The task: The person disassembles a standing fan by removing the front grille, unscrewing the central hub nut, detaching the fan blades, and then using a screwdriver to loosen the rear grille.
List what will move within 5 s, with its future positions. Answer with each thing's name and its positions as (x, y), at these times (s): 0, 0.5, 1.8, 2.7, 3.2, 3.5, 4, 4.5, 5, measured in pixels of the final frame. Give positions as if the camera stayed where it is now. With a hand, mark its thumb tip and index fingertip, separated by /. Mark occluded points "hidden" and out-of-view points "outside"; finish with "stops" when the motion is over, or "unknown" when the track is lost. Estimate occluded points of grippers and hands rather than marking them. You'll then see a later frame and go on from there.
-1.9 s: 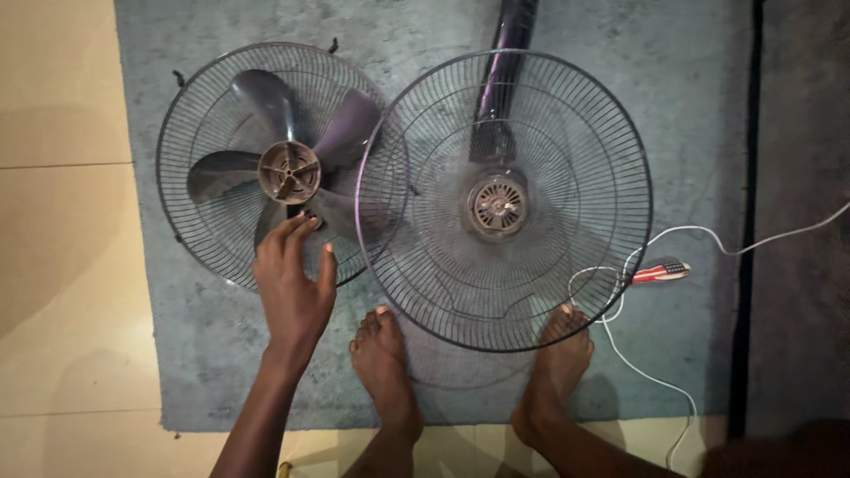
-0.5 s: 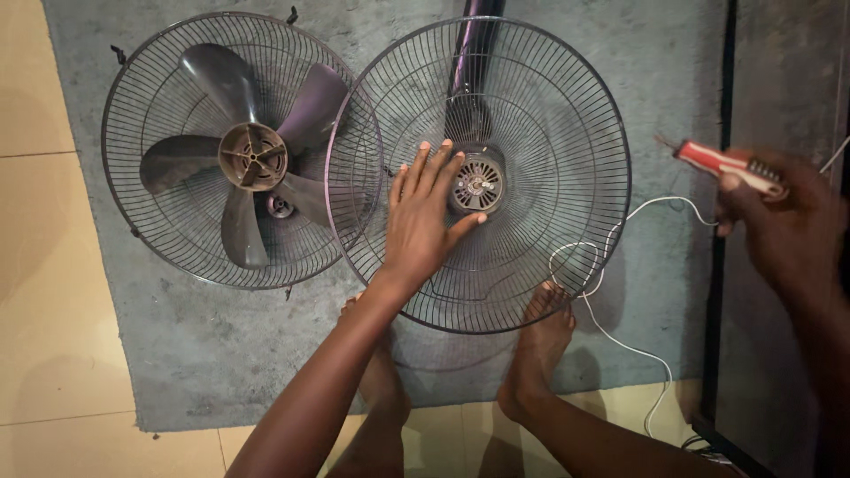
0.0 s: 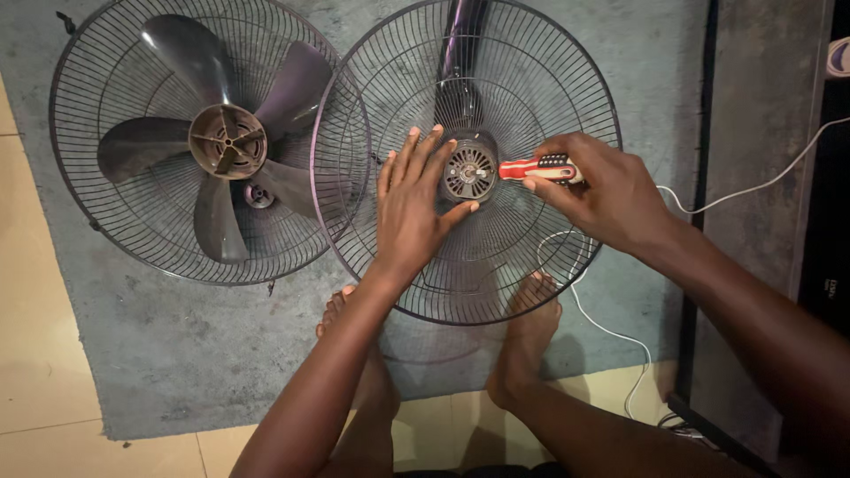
red and white screwdriver: (534, 170) (525, 170) (491, 171) (488, 174) (487, 175) (493, 168) stops
right hand: (530, 187)/(543, 151) (524, 188)/(537, 159) (481, 191)/(516, 165) (498, 202)/(501, 170) (506, 188)/(504, 169) (494, 192)/(507, 145) (489, 190)/(495, 140) (485, 191)/(484, 132) (487, 185)/(493, 126)

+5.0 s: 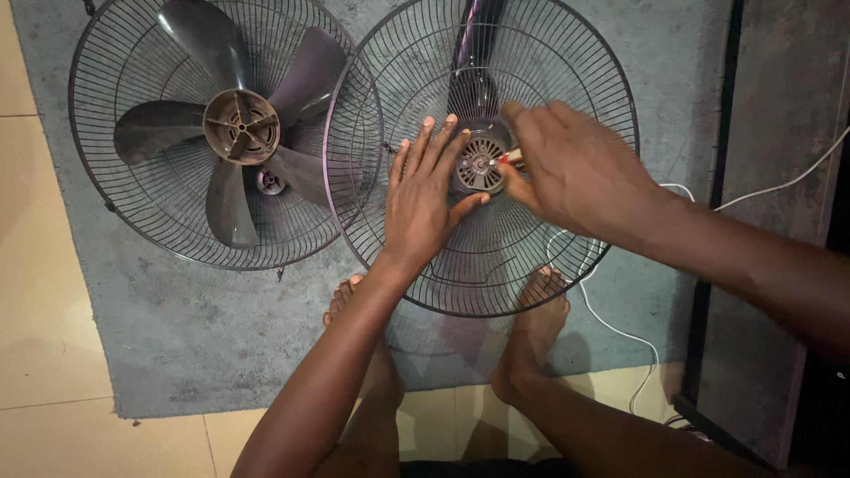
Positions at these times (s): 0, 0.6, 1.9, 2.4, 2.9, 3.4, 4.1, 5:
right hand: (504, 178)/(513, 117) (513, 180)/(519, 127) (514, 178)/(514, 141) (507, 188)/(511, 142) (507, 184)/(523, 151) (502, 184)/(510, 145) (519, 184)/(520, 131) (516, 185)/(518, 134)

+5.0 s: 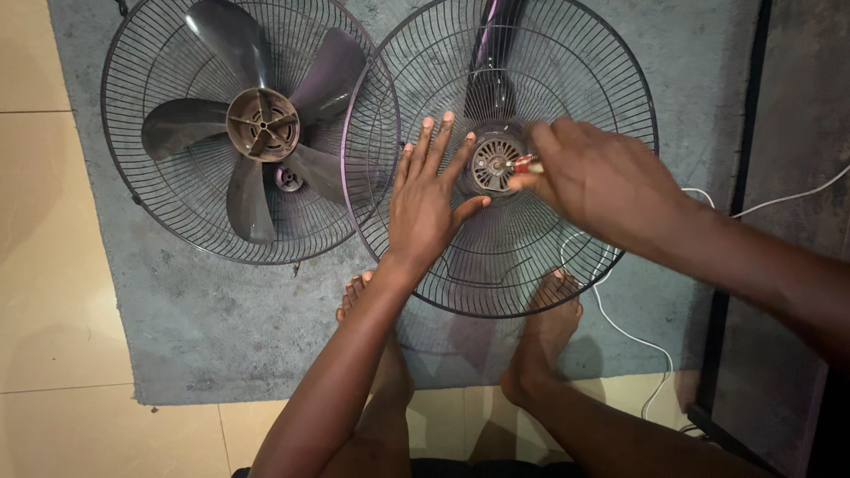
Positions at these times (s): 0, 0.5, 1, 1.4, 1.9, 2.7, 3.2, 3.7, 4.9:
right hand: (531, 189)/(534, 138) (520, 182)/(528, 131) (520, 185)/(516, 143) (516, 180)/(524, 140) (525, 189)/(524, 151) (520, 191)/(521, 157) (528, 190)/(519, 163) (534, 191)/(541, 155) (534, 184)/(552, 143)

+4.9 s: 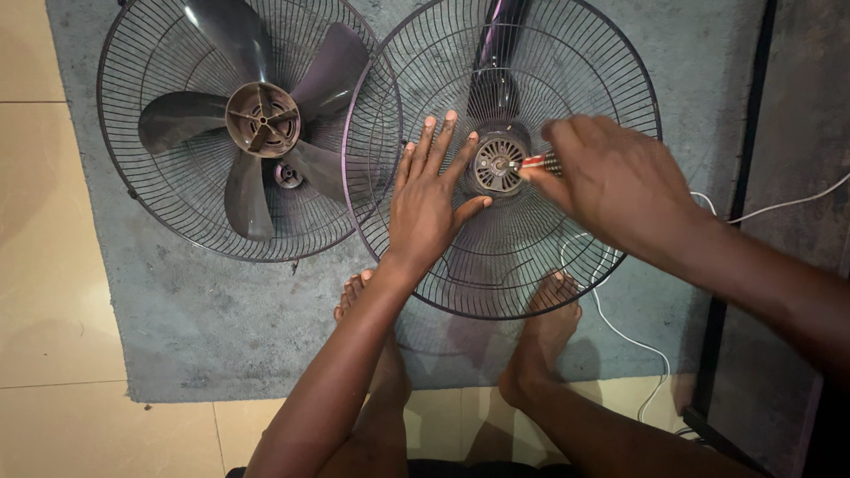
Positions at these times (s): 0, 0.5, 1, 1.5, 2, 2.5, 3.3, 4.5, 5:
left hand: (489, 206)/(474, 135) (490, 207)/(474, 136) (489, 207)/(472, 137) (490, 208)/(472, 137) (491, 207)/(473, 136) (490, 206)/(473, 135) (488, 206)/(473, 136) (488, 207)/(473, 136) (507, 188)/(501, 155)
right hand: (538, 184)/(556, 143) (537, 188)/(543, 158) (547, 191)/(538, 157) (539, 190)/(551, 136) (528, 178)/(538, 129) (535, 180)/(538, 141) stops

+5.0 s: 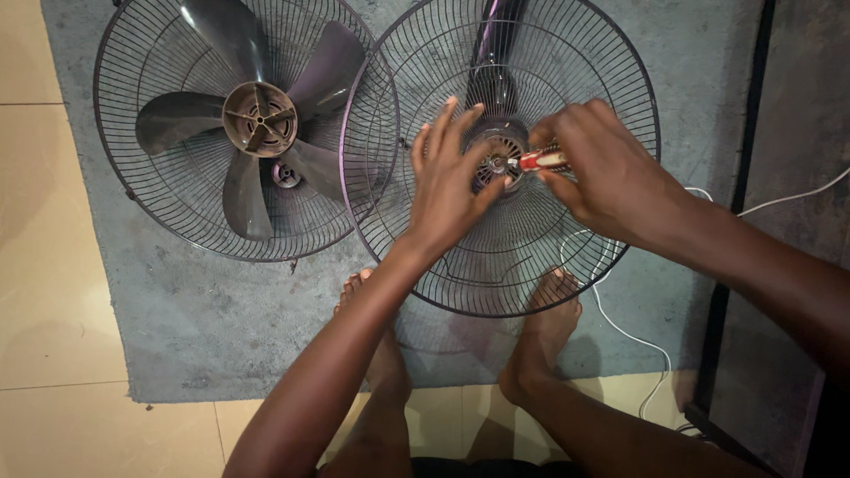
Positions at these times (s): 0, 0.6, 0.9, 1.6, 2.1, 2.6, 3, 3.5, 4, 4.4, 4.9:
red and white screwdriver: (539, 161) (546, 155) (542, 156) (538, 157) (548, 152) (543, 158) (616, 151) (626, 164) (626, 163) (632, 155) (619, 150)
small silver screw: (510, 162) (511, 160) (511, 160) (509, 160) (511, 160) (511, 159) (510, 160) (504, 161) (520, 158) (481, 130) (242, 136)
left hand: (508, 186)/(502, 153) (511, 176)/(505, 160) (511, 176)/(505, 160) (512, 175)/(507, 161) (513, 178)/(507, 163) (516, 175)/(509, 160) (511, 176)/(506, 164) (510, 174)/(503, 163) (518, 167)/(514, 156) (469, 143)/(466, 128) (241, 145)/(233, 139)
right hand: (539, 180)/(539, 138) (545, 177)/(552, 129) (547, 176)/(548, 136) (537, 178)/(544, 134) (540, 172)/(551, 129) (542, 177)/(544, 147) (619, 152)/(637, 127) (642, 157)/(654, 144) (648, 157)/(652, 141) (658, 150)/(663, 144) (650, 145)/(654, 138)

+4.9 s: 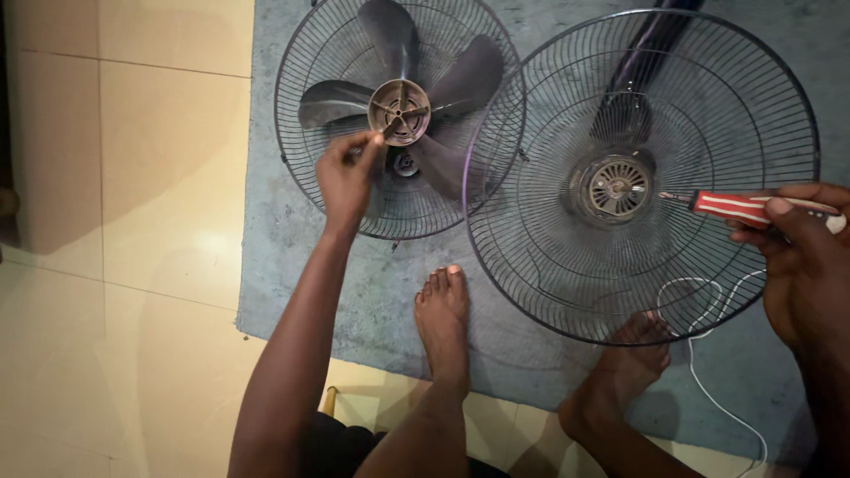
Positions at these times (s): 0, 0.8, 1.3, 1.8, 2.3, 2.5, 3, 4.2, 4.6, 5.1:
red and white screwdriver: (744, 207) (747, 210) (748, 208) (749, 206) (754, 211) (726, 212) (664, 174) (614, 182) (604, 176) (604, 180)
small silver screw: (382, 134) (403, 156) hidden hidden hidden hidden hidden hidden hidden hidden
left hand: (380, 140)/(375, 135) (401, 161)/(395, 155) (408, 172)/(398, 166) (408, 179)/(399, 174) (400, 177)/(398, 169) (437, 183)/(437, 163) (600, 226)/(583, 165) (601, 223)/(584, 177) stops
right hand: (783, 207)/(789, 201) (784, 207)/(786, 200) (785, 202)/(786, 196) (787, 202)/(788, 193) (788, 202)/(805, 187) (747, 207)/(769, 190) (655, 180)/(681, 149) (606, 192)/(646, 176) (617, 204)/(625, 165) (618, 194)/(649, 163)

